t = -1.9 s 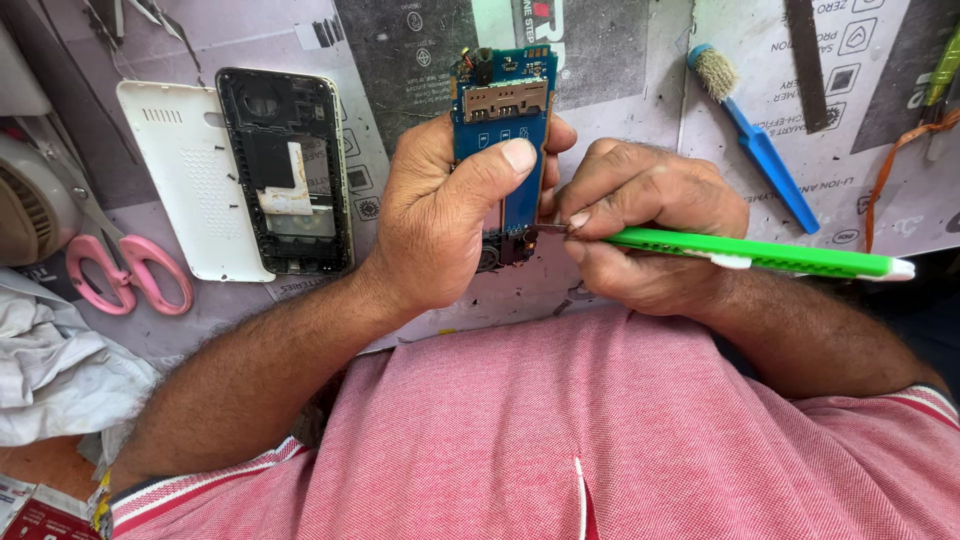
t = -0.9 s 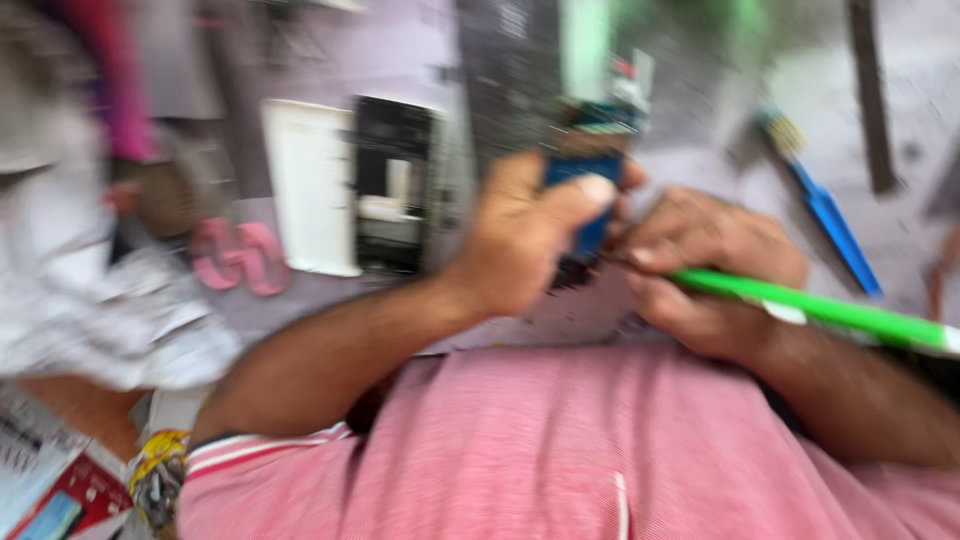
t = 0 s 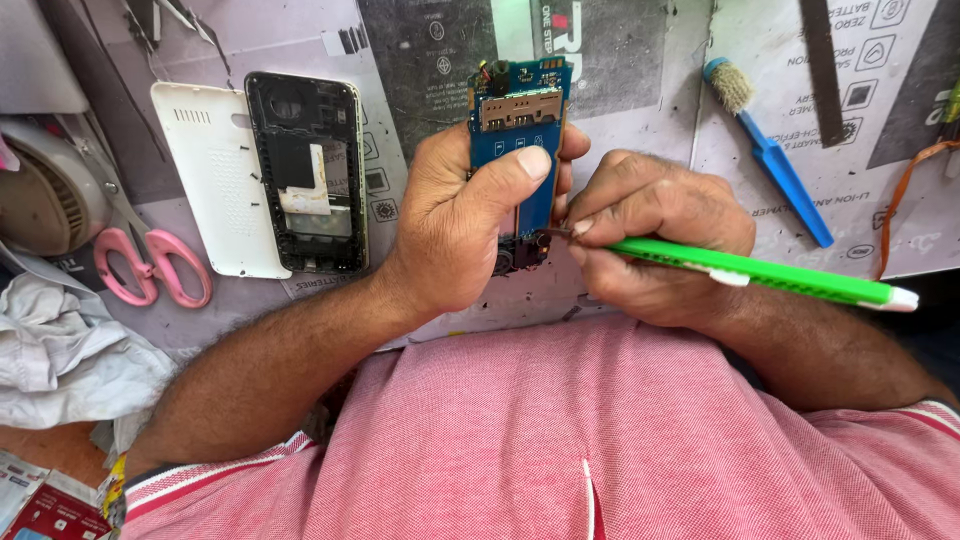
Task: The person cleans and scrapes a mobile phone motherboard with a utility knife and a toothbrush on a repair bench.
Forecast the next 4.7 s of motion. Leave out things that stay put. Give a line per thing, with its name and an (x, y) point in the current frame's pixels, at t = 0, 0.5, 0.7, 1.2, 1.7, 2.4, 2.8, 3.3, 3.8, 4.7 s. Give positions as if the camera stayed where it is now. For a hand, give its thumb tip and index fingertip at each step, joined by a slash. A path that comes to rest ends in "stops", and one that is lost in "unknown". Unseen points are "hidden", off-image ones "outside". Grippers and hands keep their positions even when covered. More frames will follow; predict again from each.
green utility knife: (735, 268) (738, 264) (734, 263) (736, 266) (737, 267) (736, 266) (737, 258) (736, 266) (752, 235) (739, 235)
left hand: (532, 158)/(571, 149) (529, 156)/(568, 147) (531, 157)/(569, 146) (526, 157)/(568, 145) (529, 151)/(567, 144) (530, 149)/(570, 145) (525, 152)/(566, 140) (529, 153)/(568, 149) (516, 144)/(563, 136) (526, 146)/(568, 137)
right hand: (571, 239)/(595, 228) (573, 243)/(592, 228) (571, 238)/(591, 224) (568, 241)/(592, 230) (569, 238)/(594, 229) (570, 234)/(595, 222) (572, 235)/(597, 223) (570, 235)/(595, 224) (582, 227)/(609, 212) (576, 237)/(611, 215)

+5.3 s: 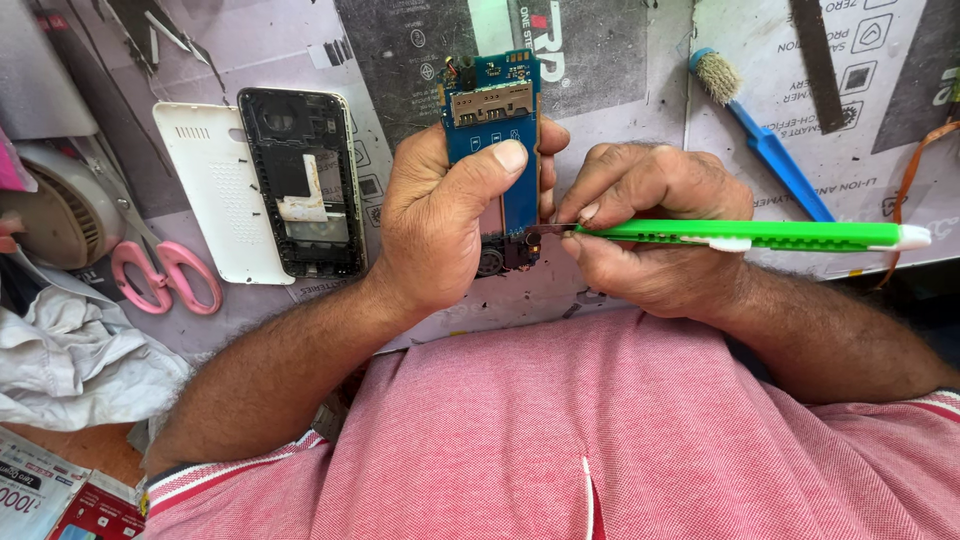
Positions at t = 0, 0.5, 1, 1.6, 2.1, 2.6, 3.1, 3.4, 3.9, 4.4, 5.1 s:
green utility knife: (732, 234) (728, 235) (728, 235) (729, 235) (727, 237) (724, 241) stops

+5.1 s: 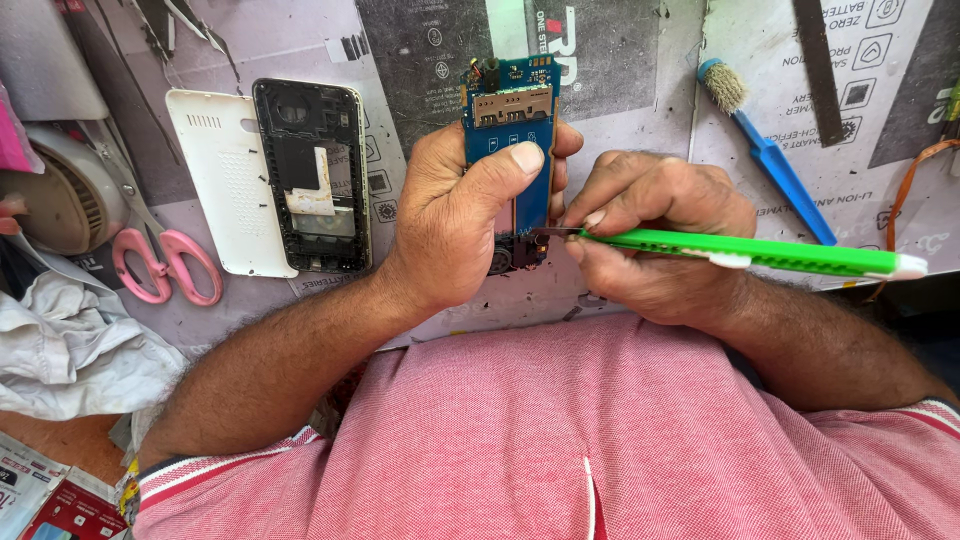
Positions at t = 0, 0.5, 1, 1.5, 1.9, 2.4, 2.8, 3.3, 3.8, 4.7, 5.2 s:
green utility knife: (732, 249) (728, 254) (722, 256) (728, 256) (727, 255) (721, 258) (722, 258) (724, 253) (724, 253) (715, 274) (718, 268)
right hand: (566, 239)/(605, 217) (562, 242)/(601, 220) (559, 244)/(597, 222) (559, 242)/(597, 220) (559, 243)/(597, 220) (558, 245)/(596, 222) (556, 246)/(594, 222) (560, 241)/(598, 219) (561, 240)/(596, 218) (556, 249)/(589, 233) (557, 250)/(592, 228)

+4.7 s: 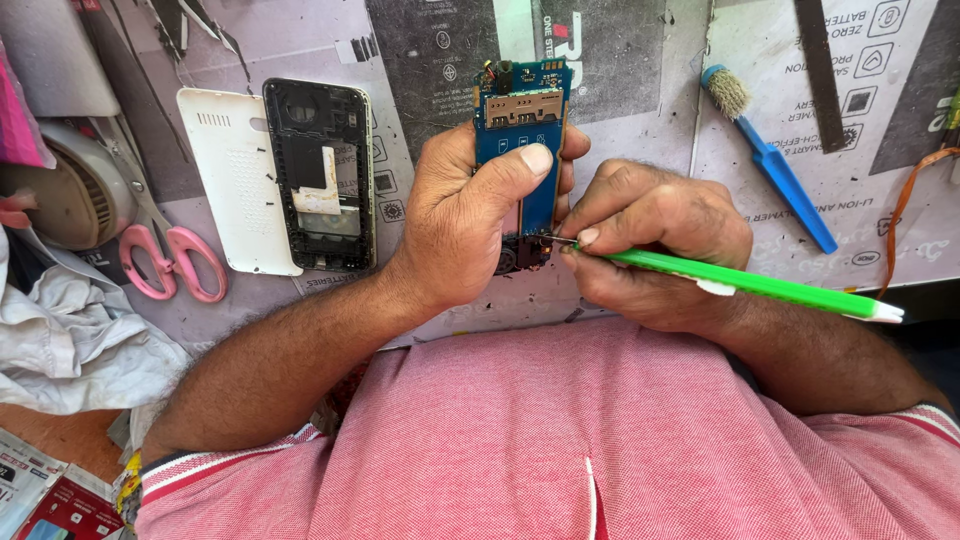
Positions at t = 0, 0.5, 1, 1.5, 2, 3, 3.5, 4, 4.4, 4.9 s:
green utility knife: (722, 278) (725, 271) (729, 270) (727, 266) (726, 265) (738, 262) (733, 268) (735, 262) stops
right hand: (562, 251)/(596, 235) (563, 252)/(599, 230) (562, 251)/(599, 231) (565, 245)/(602, 225) (559, 249)/(597, 224) (567, 245)/(605, 226) (570, 242)/(608, 224) stops

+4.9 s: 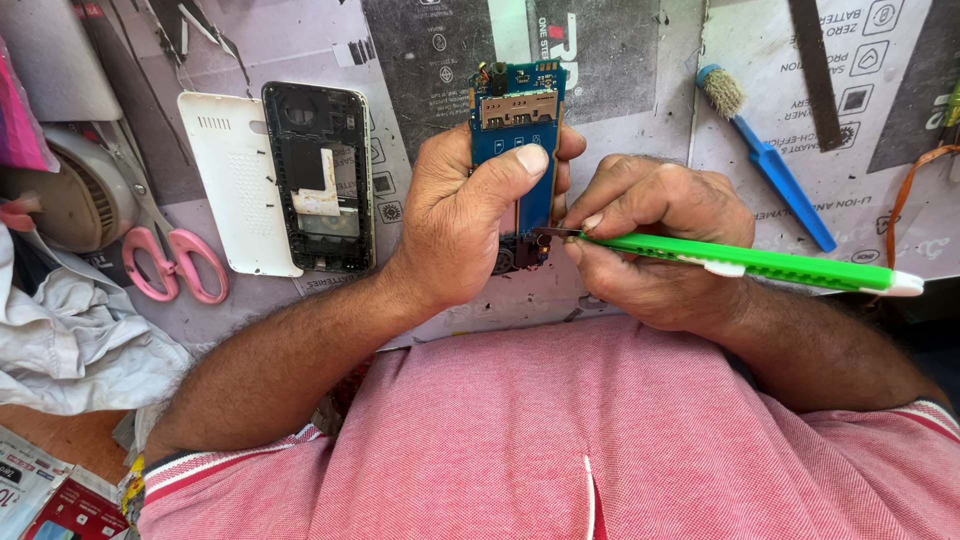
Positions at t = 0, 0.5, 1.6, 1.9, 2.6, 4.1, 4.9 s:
blue phone motherboard: (514, 147) (511, 148) (512, 145) (513, 145) (513, 145) (521, 142) (571, 186)
green utility knife: (730, 258) (728, 256) (737, 251) (741, 245) (738, 251) (765, 217) (808, 339)
left hand: (530, 155)/(568, 148) (528, 155)/(566, 148) (527, 154)/(566, 147) (528, 153)/(567, 147) (529, 150)/(569, 143) (533, 118)/(580, 109) (592, 199)/(641, 185)
right hand: (565, 241)/(604, 220) (567, 238)/(603, 218) (572, 238)/(608, 222) (574, 240)/(610, 221) (570, 241)/(606, 218) (598, 238)/(610, 225) (614, 292)/(650, 291)

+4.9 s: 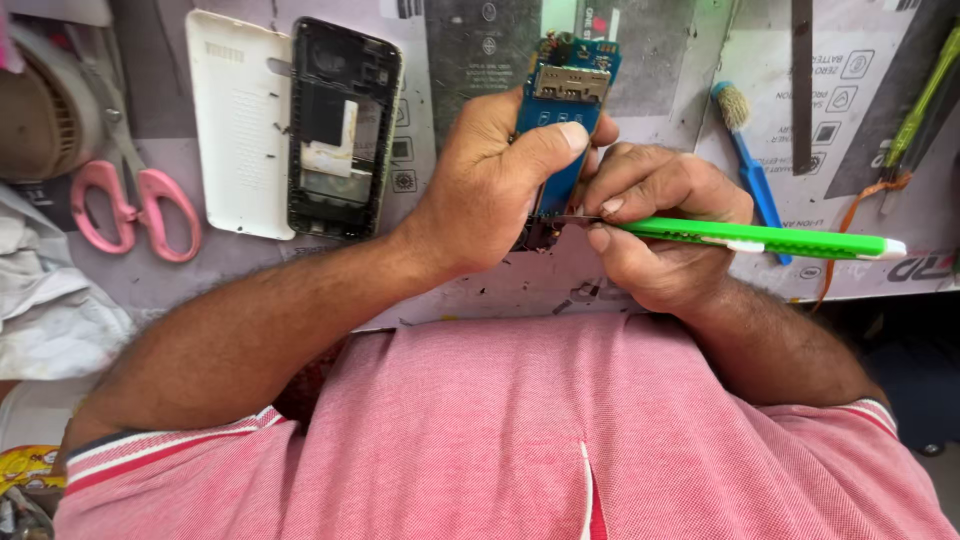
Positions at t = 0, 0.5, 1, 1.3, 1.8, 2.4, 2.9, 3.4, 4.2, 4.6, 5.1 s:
blue phone motherboard: (558, 132) (530, 188) (524, 201) stops
green utility knife: (734, 235) (682, 272) (676, 276) (676, 274) (679, 272) (681, 270) (684, 272) stops
left hand: (573, 131)/(606, 137) (542, 186)/(570, 184) (533, 203)/(562, 204) stops
right hand: (591, 227)/(618, 214) (558, 262)/(580, 252) (553, 272)/(572, 258) (553, 268)/(573, 255) (555, 268)/(574, 252) (558, 262)/(578, 249) stops

